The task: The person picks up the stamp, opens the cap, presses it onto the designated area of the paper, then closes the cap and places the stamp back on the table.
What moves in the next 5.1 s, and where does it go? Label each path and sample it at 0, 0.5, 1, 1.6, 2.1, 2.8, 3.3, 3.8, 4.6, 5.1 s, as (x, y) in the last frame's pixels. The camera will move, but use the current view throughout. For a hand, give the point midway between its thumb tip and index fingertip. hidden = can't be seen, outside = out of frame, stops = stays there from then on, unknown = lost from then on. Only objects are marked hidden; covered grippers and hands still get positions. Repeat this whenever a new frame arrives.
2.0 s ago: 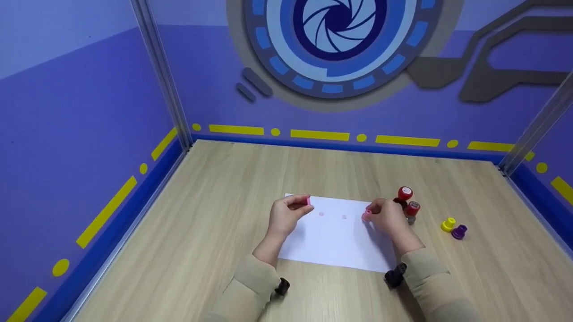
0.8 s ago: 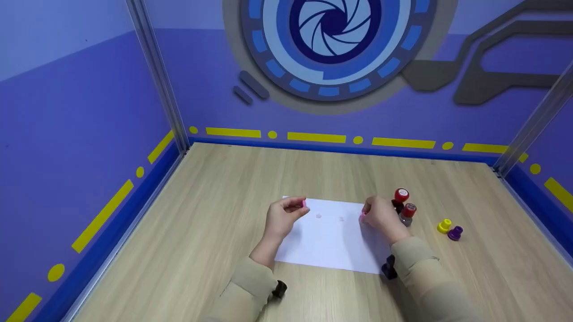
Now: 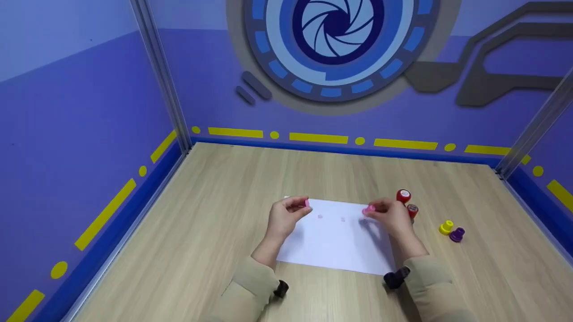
small pink stamp: (369, 210) (351, 213) (341, 220) (342, 219) (382, 199) (477, 219) (466, 241) stops
pink stamp cap: (307, 204) (325, 213) (333, 219) (335, 220) (376, 201) (471, 222) (464, 246) stops
left hand: (312, 207) (329, 216) (337, 223) (334, 222) (304, 237) (303, 240) unknown
right hand: (369, 212) (355, 214) (344, 223) (346, 220) (388, 200) (475, 218) (466, 242) (472, 221) (413, 211) (413, 209)

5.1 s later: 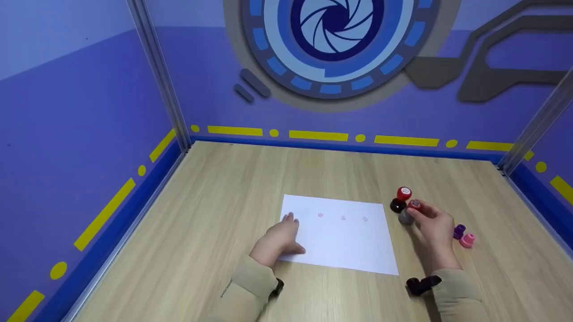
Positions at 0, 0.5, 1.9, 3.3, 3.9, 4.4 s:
red and gray stamp: (410, 211) (390, 200) (365, 199) (326, 227) stops
gray stamp cap: (405, 220) (382, 208) (313, 202) (295, 196) stops
left hand: (304, 238) (311, 229) (319, 207) (300, 198) stops
right hand: (414, 207) (395, 197) (376, 195) (328, 226) stops

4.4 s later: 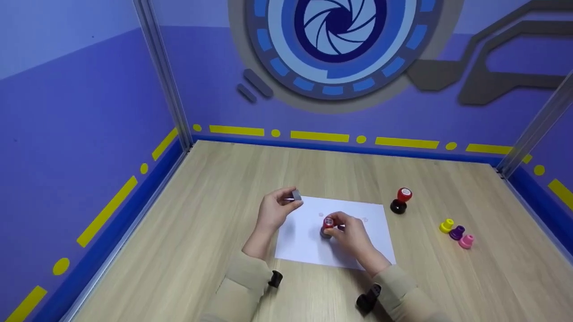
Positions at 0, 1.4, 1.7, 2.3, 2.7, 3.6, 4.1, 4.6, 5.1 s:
red and gray stamp: (327, 226) (337, 213) (350, 204) (342, 209) (340, 212) (360, 203) (420, 204) (432, 221) (433, 221)
gray stamp cap: (296, 195) (299, 196) (310, 200) (324, 211) (326, 213) (349, 207) (411, 211) (427, 229) (427, 229)
left hand: (302, 197) (305, 199) (315, 204) (330, 216) (332, 217) (313, 230) (309, 239) stops
right hand: (328, 228) (340, 213) (356, 203) (350, 209) (346, 212) (367, 203) (424, 202) (435, 220) (438, 213)

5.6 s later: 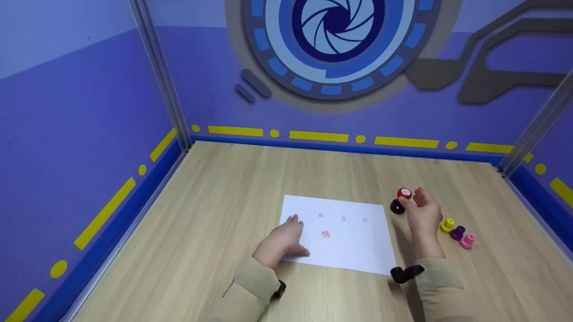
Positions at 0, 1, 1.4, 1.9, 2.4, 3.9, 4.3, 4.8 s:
red and black stamp: (402, 199) (400, 197) (380, 206) (358, 210) (351, 212) (362, 224) (358, 228) (357, 228)
black stamp cap: (397, 208) (393, 207) (372, 215) (347, 219) (338, 218) (313, 203) stops
right hand: (413, 195) (406, 193) (388, 200) (366, 206) (362, 209) (364, 219) (360, 225) (359, 226)

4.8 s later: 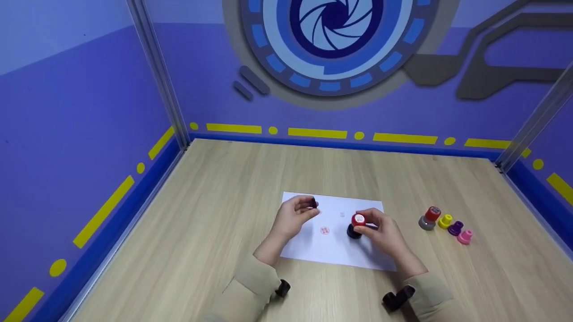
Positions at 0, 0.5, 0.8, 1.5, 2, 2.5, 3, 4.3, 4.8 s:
red and black stamp: (356, 224) (357, 224) (356, 224) (356, 225) (356, 224) (356, 224) (365, 209) (348, 211) (346, 213)
black stamp cap: (314, 203) (313, 202) (312, 202) (311, 201) (311, 201) (311, 202) (311, 200) (331, 213) (330, 215)
left hand: (320, 208) (318, 207) (317, 207) (316, 207) (316, 207) (317, 207) (317, 205) (336, 218) (336, 219)
right hand: (358, 223) (358, 223) (358, 223) (358, 224) (358, 224) (358, 224) (370, 208) (356, 210) (355, 212)

